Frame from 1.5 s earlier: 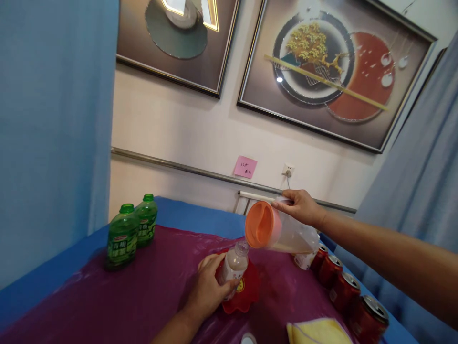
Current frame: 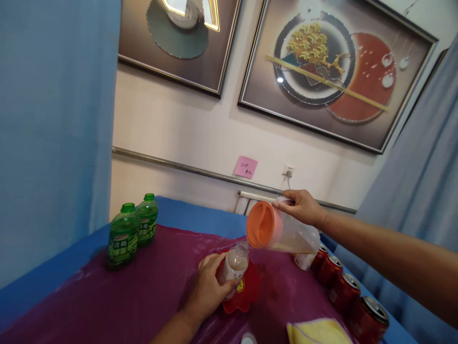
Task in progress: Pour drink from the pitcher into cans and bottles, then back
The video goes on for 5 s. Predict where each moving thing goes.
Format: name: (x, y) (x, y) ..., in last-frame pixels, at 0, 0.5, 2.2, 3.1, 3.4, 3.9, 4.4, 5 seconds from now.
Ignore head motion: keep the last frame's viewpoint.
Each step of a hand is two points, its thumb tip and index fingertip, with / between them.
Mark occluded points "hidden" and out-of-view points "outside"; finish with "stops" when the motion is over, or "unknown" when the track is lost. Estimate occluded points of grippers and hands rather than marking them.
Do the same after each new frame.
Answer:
clear pitcher with orange lid: (283, 230) (282, 230) hidden (292, 254) stops
small clear bottle with patterned white label: (235, 269) (234, 269) (234, 265) (232, 262) (232, 262) (234, 263) (244, 273) (244, 273)
white bottle cap: (248, 339) (248, 339) (248, 339) (248, 339) outside (266, 274) (272, 257) (267, 264)
left hand: (233, 281)/(230, 255) (233, 281)/(230, 254) (236, 272)/(228, 250) (235, 268)/(224, 248) (235, 268)/(225, 248) (237, 272)/(226, 249) (241, 287)/(238, 257) (242, 291)/(243, 260)

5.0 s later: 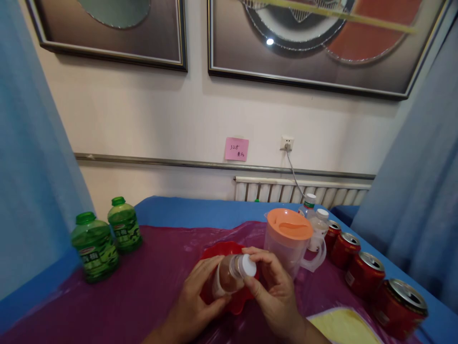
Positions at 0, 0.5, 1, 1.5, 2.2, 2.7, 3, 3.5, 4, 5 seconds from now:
small clear bottle with patterned white label: (228, 275) (229, 279) (229, 279) (231, 284) stops
white bottle cap: (248, 266) (247, 273) (247, 273) (248, 280) (250, 282) (248, 282) (247, 277) stops
left hand: (226, 296)/(225, 260) (227, 300)/(226, 263) (228, 301)/(226, 264) (230, 304)/(229, 267) stops
right hand: (247, 280)/(250, 261) (248, 286)/(246, 266) (247, 286)/(245, 266) (244, 293)/(245, 267) (241, 300)/(250, 272) (244, 300)/(249, 270) (251, 291)/(250, 261) (250, 302)/(250, 259) (248, 298)/(250, 264) (247, 296)/(252, 261)

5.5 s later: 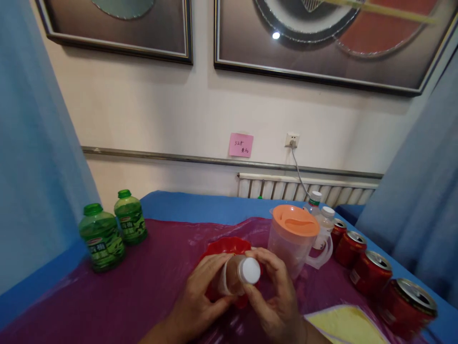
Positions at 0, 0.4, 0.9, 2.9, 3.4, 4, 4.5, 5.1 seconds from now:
small clear bottle with patterned white label: (234, 275) (234, 275) (356, 291) (329, 247) stops
white bottle cap: (250, 270) (247, 276) (388, 247) (334, 223) stops
green plastic bottle: (102, 239) (102, 239) (102, 239) (102, 239) (98, 242) (92, 241) (222, 235) (228, 245)
left hand: (233, 295)/(230, 258) (233, 303)/(227, 257) (229, 285)/(225, 249) (161, 230)/(160, 225) (107, 243)/(73, 244) (125, 241)/(104, 245) (228, 242)/(217, 229) (230, 255)/(220, 237)
right hand: (247, 289)/(257, 258) (230, 308)/(238, 256) (361, 272)/(356, 244) unknown

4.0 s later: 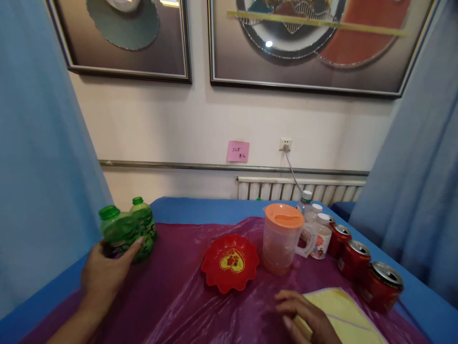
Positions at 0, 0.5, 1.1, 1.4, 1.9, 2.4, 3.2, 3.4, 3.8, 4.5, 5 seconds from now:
clear pitcher with orange lid: (281, 239) (281, 239) (279, 239) (278, 227) (274, 209) (271, 210) (267, 206) stops
green plastic bottle: (120, 237) (223, 231) (229, 240) (230, 242) (232, 244) stops
left hand: (145, 237)/(128, 241) (228, 236)/(219, 227) (230, 248)/(221, 234) (231, 251)/(223, 235) (232, 255)/(226, 237) (233, 257)/(227, 237) stops
right hand: (284, 320)/(275, 315) (318, 245)/(321, 239) (305, 221)/(307, 237) (299, 196)/(306, 212) (276, 172)/(293, 183) (267, 177)/(287, 183) (259, 177)/(279, 180) (258, 176)/(278, 180) (257, 176)/(277, 179) stops

